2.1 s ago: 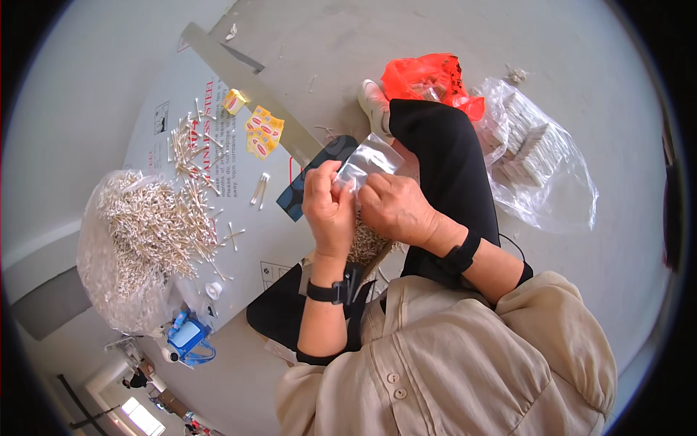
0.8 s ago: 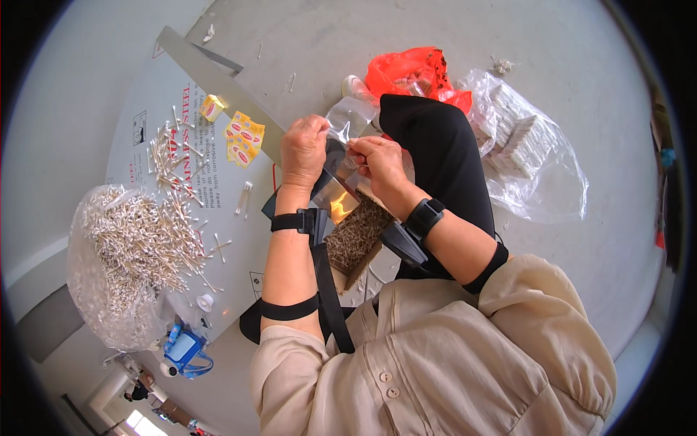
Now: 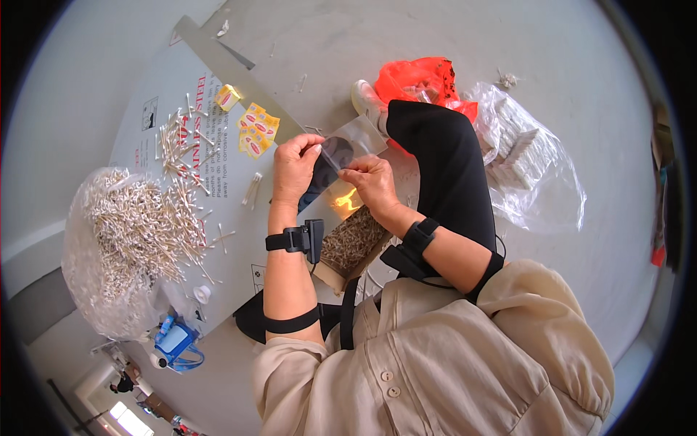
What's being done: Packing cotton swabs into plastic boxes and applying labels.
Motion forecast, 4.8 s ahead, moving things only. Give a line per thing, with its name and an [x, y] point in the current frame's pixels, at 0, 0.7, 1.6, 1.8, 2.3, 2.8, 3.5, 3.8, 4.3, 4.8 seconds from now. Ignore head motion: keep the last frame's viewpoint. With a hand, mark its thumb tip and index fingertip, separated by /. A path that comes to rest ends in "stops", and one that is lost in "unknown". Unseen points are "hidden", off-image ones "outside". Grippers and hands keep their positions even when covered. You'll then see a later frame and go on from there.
small clear plastic bag: [351, 146] [337, 153] [331, 156] [332, 155] [336, 157] [340, 153] [334, 156] stops
left hand: [318, 146]/[319, 140] [308, 154]/[308, 155] [303, 158]/[303, 161] [302, 159]/[302, 162] [296, 167]/[297, 168] [280, 236]/[277, 237] [277, 248]/[275, 248] stops
right hand: [339, 171]/[343, 173] [336, 177]/[348, 178] [333, 184]/[340, 183] [332, 185]/[341, 183] [348, 160]/[356, 167] [359, 128]/[361, 132] [333, 180]/[329, 167] [330, 190]/[326, 182] [306, 218]/[308, 214] [305, 217]/[306, 215]

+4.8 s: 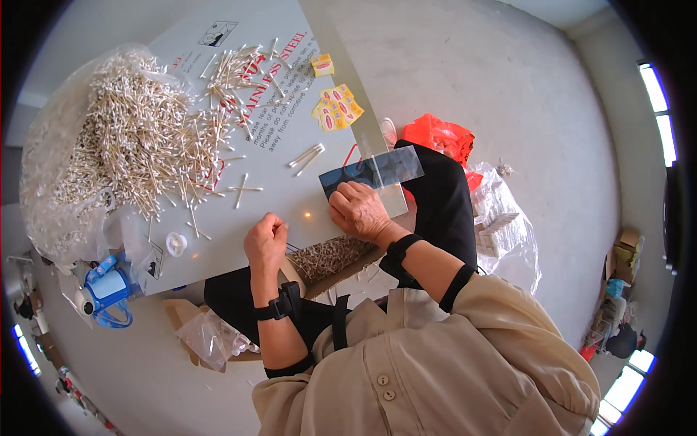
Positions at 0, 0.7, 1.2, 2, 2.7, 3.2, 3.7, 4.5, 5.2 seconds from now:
left hand: [284, 225]/[279, 228] [282, 223]/[276, 225] [258, 218]/[251, 215] [265, 165]/[263, 163] [308, 179]/[301, 174] [241, 132]/[232, 134] [279, 119]/[274, 110] [268, 119]/[263, 118] [225, 137]/[226, 122]

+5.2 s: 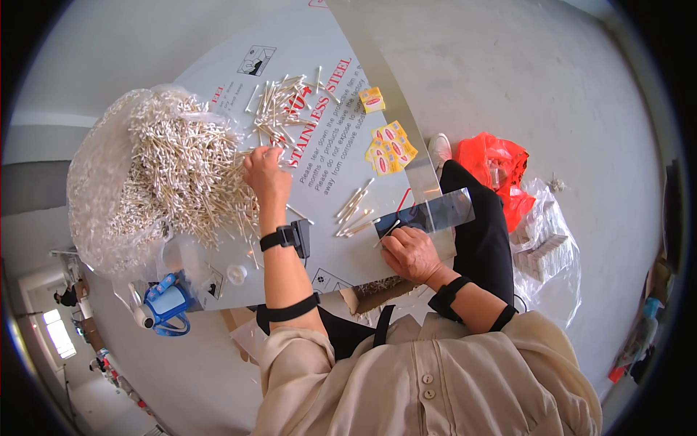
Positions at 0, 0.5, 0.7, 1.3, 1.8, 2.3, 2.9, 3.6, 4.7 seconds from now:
bunch of cotton swabs: [353, 214] [353, 214] [353, 214] [354, 200] [355, 197] [363, 211] [360, 221] [362, 220] [366, 213]
left hand: [278, 170]/[277, 154] [315, 172]/[315, 167] [321, 169]/[319, 161] [363, 205]/[345, 181] [367, 194]/[341, 170] [367, 222]/[349, 194] [323, 220]/[323, 218] [346, 209]/[346, 206] [380, 228]/[356, 197]
right hand: [386, 251]/[387, 244] [387, 250]/[388, 244] [386, 250]/[389, 245] [386, 250]/[389, 245] [387, 244]/[391, 240] [385, 238]/[388, 238] [386, 238]/[390, 238] [384, 239]/[388, 238] [399, 216]/[399, 204]

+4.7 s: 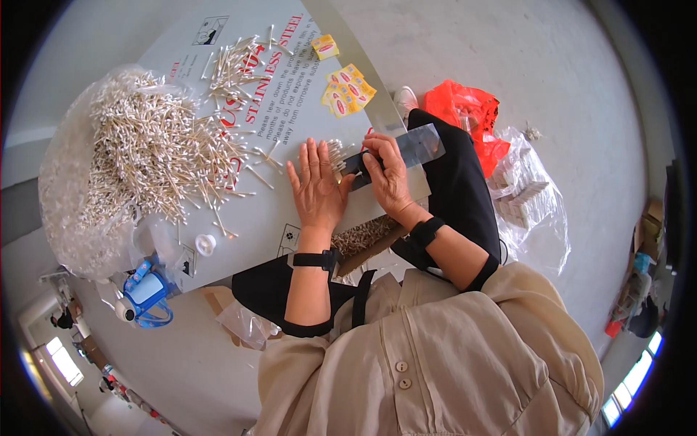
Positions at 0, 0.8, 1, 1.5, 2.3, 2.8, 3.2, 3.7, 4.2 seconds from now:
left hand: [348, 176]/[319, 145] [295, 160]/[278, 141] [304, 154]/[290, 134] [298, 150]/[294, 129] [290, 166]/[285, 142] [296, 166]/[289, 144] [346, 190]/[317, 154] [359, 195]/[327, 163] unknown
right hand: [366, 158]/[365, 147] [347, 137]/[344, 120] [341, 141]/[338, 124] [339, 135]/[335, 121] [345, 137]/[340, 121] [343, 145]/[338, 130] [371, 159]/[371, 147] [364, 181]/[361, 177] [362, 182]/[360, 176]

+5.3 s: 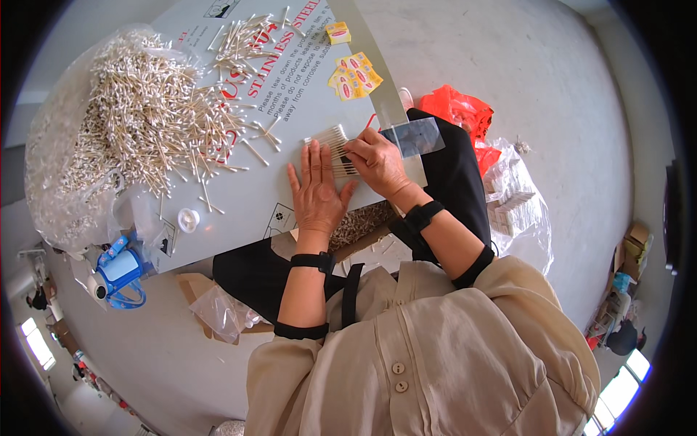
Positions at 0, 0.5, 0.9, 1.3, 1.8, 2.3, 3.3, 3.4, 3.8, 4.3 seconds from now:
bunch of cotton swabs: [332, 154] [333, 154] [332, 153] [333, 154] [333, 154] [338, 162] [349, 158] [356, 155] [368, 148] [365, 147]
right hand: [351, 156]/[349, 149] [352, 159]/[350, 154] [350, 150]/[349, 147] [346, 144]/[346, 141] [344, 143]/[343, 140] [337, 130]/[339, 127] [365, 169]/[348, 147] [373, 166]/[357, 144] [400, 147]/[402, 144] [380, 154]/[381, 153]

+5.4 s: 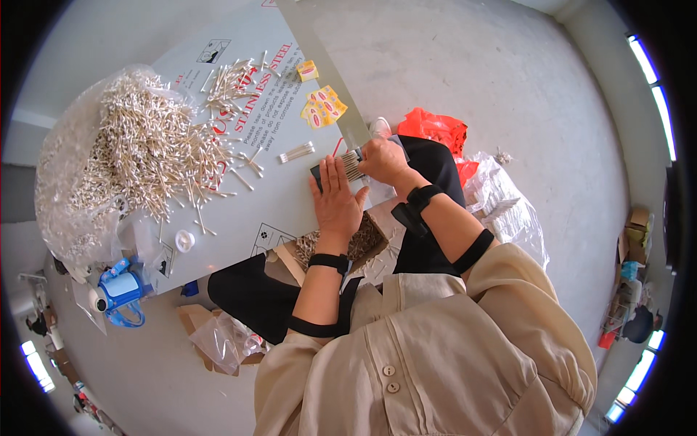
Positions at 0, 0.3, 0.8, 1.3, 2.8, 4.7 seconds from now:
left hand: [364, 188]/[336, 159] [366, 191]/[340, 160] [372, 186]/[352, 152] [347, 164]/[322, 141] [329, 148]/[315, 133] [370, 182]/[343, 149]

